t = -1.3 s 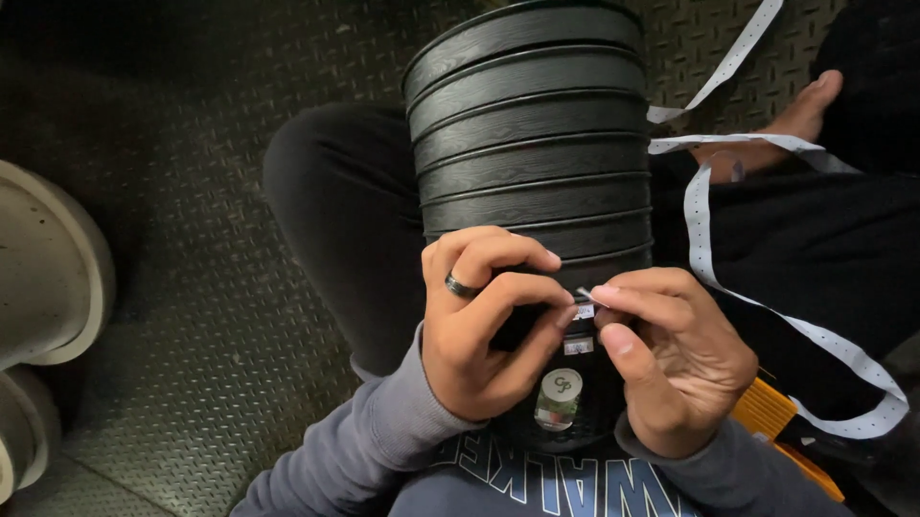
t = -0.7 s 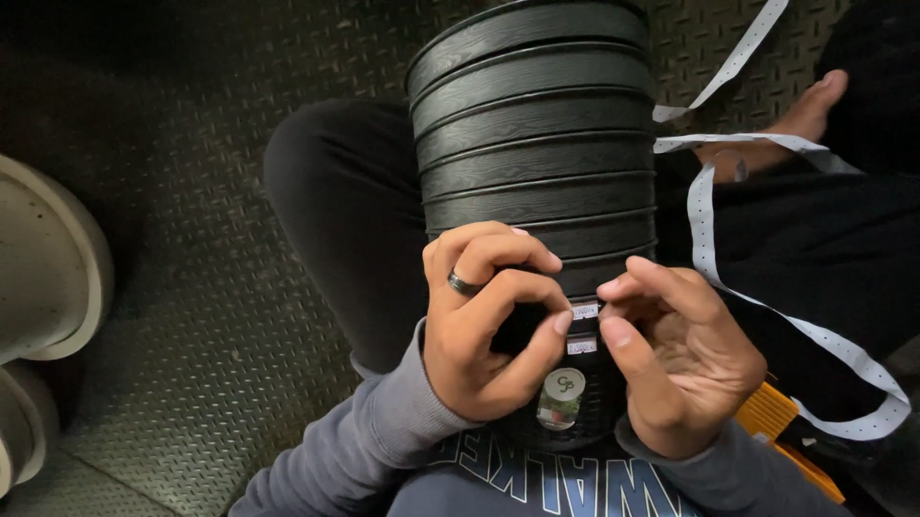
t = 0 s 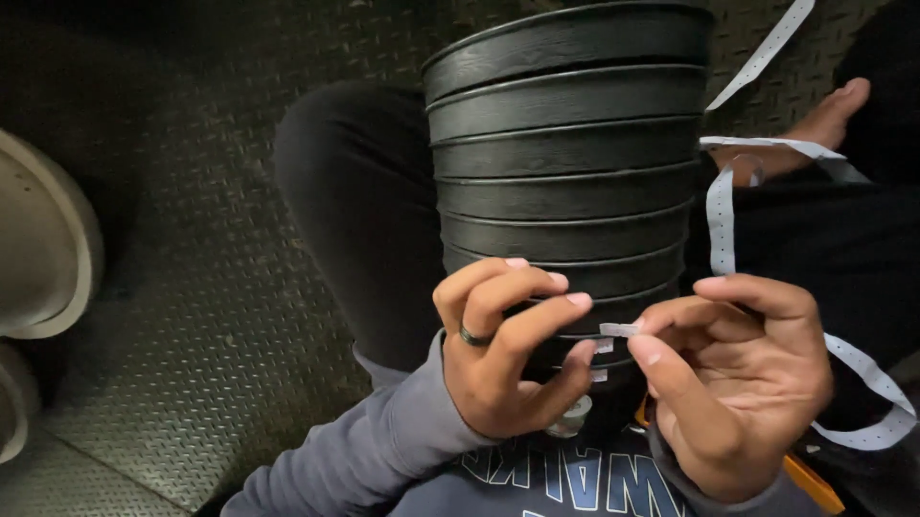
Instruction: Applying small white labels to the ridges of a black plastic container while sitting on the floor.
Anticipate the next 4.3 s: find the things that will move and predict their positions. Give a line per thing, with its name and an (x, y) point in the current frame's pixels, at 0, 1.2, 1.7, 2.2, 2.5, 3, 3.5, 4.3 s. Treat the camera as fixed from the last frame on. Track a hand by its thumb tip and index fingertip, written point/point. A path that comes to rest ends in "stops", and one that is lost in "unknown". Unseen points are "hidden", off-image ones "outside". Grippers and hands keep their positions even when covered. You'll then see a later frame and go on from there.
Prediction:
small white price label: (618, 329) (607, 316) (605, 315) (605, 316) (608, 320) (602, 316) stops
left hand: (587, 333)/(579, 305) (597, 360)/(587, 322) (599, 354)/(591, 325) (603, 350)/(591, 322) (611, 353)/(572, 319) (608, 359)/(585, 320) (612, 358)/(598, 317) (604, 355)/(593, 318)
right hand: (642, 335)/(711, 288) (614, 317)/(688, 329) (613, 316)/(685, 342) (611, 316)/(686, 348) (621, 321)/(698, 346) (614, 316)/(690, 353) (614, 313)/(687, 360) (611, 308)/(673, 351)

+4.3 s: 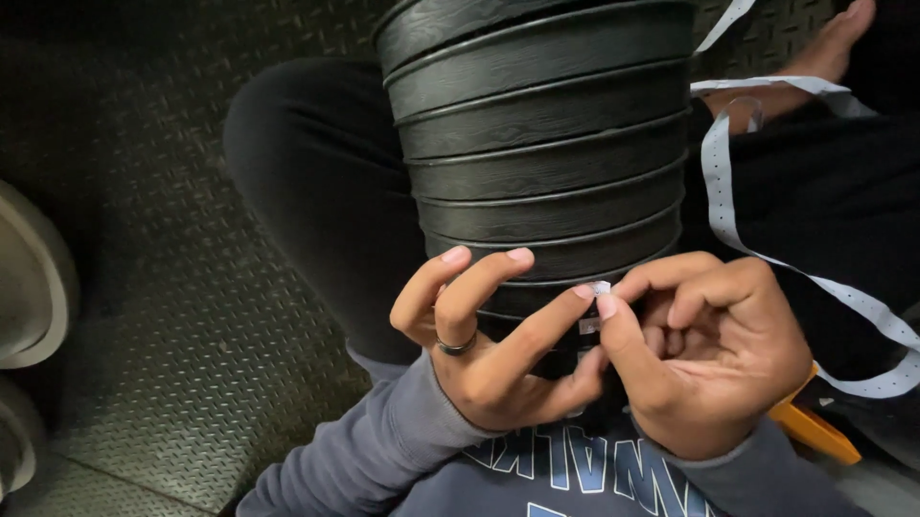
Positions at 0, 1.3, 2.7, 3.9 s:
left hand: (601, 341)/(585, 301) (601, 345)/(586, 296) (562, 416)/(573, 323) (570, 386)/(577, 321)
right hand: (605, 286)/(677, 330) (601, 278)/(684, 305) (604, 408)/(666, 295) (603, 376)/(643, 302)

